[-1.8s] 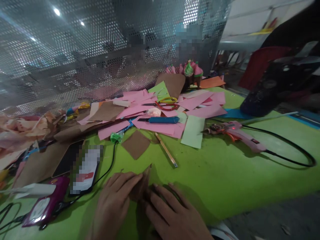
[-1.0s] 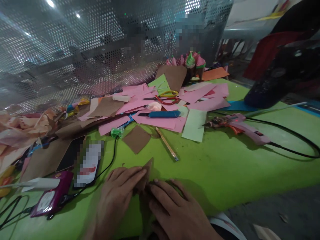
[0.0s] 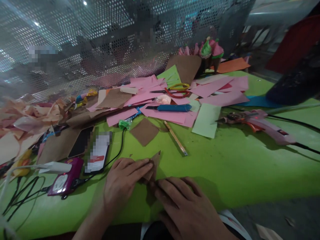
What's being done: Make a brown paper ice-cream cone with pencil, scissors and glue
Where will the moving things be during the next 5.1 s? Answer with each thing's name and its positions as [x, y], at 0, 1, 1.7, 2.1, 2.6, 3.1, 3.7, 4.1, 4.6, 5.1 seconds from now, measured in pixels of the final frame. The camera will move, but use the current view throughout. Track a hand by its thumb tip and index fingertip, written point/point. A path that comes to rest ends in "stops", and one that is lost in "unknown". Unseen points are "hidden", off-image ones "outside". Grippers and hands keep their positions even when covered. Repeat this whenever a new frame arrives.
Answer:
right hand: [154, 210]/[150, 188] [156, 212]/[151, 188] [157, 210]/[150, 182] [155, 208]/[150, 181] [171, 171]/[158, 154] [166, 168]/[157, 151] [168, 165]/[158, 149] [169, 167]/[157, 154] [168, 170]/[155, 155] [167, 174]/[154, 162]

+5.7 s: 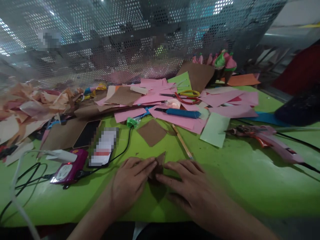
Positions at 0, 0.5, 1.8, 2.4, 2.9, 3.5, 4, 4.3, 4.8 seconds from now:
brown paper cone: [157, 168] [155, 168] [160, 168] [165, 180] [163, 187] [164, 182] [165, 185] stops
left hand: [143, 175]/[157, 162] [138, 173]/[152, 165] [148, 170]/[159, 165] [159, 182]/[168, 172] [166, 181]/[173, 180] [165, 176]/[170, 177] [167, 179]/[173, 174] [166, 181]/[174, 177] [164, 181]/[170, 180]
right hand: [168, 191]/[154, 177] [167, 191]/[151, 177] [178, 163]/[167, 150] [182, 168]/[174, 168] [181, 172]/[174, 176] [183, 169]/[177, 162] [184, 171]/[180, 173] [183, 172]/[180, 175] [182, 174]/[177, 171]

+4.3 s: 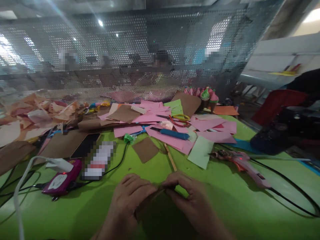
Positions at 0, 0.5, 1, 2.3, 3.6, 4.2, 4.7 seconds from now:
brown paper cone: [150, 200] [151, 200] [148, 186] [157, 175] stops
left hand: [152, 194]/[158, 190] [150, 194]/[156, 194] [138, 188]/[149, 177] [147, 178]/[145, 178] [151, 182]/[148, 184] [148, 181]/[148, 182] [149, 181]/[151, 182]
right hand: [167, 187]/[164, 189] [166, 189]/[162, 185] [158, 201]/[158, 189] [167, 173]/[165, 176] [164, 176]/[159, 177] [166, 173]/[163, 168] [165, 174]/[161, 172]

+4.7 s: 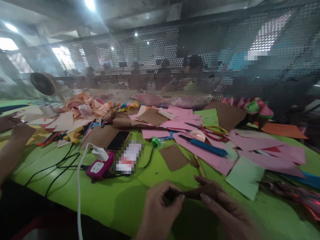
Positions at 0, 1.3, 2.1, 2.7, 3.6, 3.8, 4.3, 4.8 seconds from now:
brown paper cone: [193, 194] [195, 197] [204, 161] [205, 160] [203, 162] stops
left hand: [181, 195]/[183, 198] [189, 193]/[195, 194] [203, 158]/[206, 168] [205, 159]/[207, 160] [200, 161]/[201, 162] [201, 162]/[202, 164] [205, 166]/[207, 163] [206, 166]/[207, 162]
right hand: [202, 195]/[194, 189] [201, 199]/[199, 204] [207, 162]/[205, 162] [203, 162]/[204, 164] [202, 164]/[204, 166] [205, 163]/[206, 166] [203, 165]/[204, 166] [203, 166]/[205, 168]

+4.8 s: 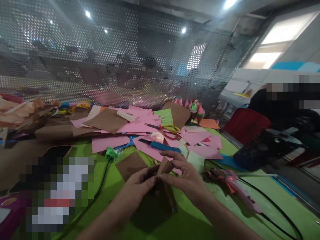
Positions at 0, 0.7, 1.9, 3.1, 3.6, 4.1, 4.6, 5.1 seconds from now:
left hand: [163, 177]/[164, 167] [162, 176]/[168, 171] [159, 176]/[163, 170] [155, 172]/[157, 177] [157, 173]/[159, 175] [160, 174]/[161, 178] [159, 172]/[159, 176] [161, 174]/[161, 178]
right hand: [160, 175]/[162, 177] [161, 169]/[161, 177] [166, 163]/[162, 169] [167, 163]/[162, 169] [164, 169]/[161, 176] [160, 175]/[162, 178] [161, 173]/[161, 177] [156, 182]/[159, 182]

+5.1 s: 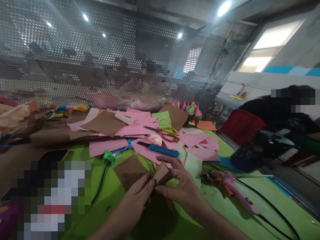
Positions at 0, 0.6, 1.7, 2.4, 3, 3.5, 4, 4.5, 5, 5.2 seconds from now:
brown paper cone: [159, 175] [158, 174] [155, 173] [155, 173] [154, 176] [143, 175] [143, 176] [147, 176] [151, 179] [154, 176]
left hand: [160, 178]/[159, 181] [158, 178]/[159, 181] [157, 177]/[157, 179] [154, 173]/[153, 184] [153, 189]/[157, 174] [160, 185]/[156, 172] [160, 182]/[154, 179] [157, 182]/[151, 177] [150, 187]/[154, 180] [155, 185]/[156, 177]
right hand: [154, 186]/[158, 185] [161, 173]/[163, 180] [162, 170]/[159, 176] [163, 169]/[163, 176] [158, 179]/[159, 182] [162, 178]/[162, 166] [159, 189]/[153, 169] [156, 191]/[150, 179] [153, 190]/[149, 190] [159, 177]/[154, 179]

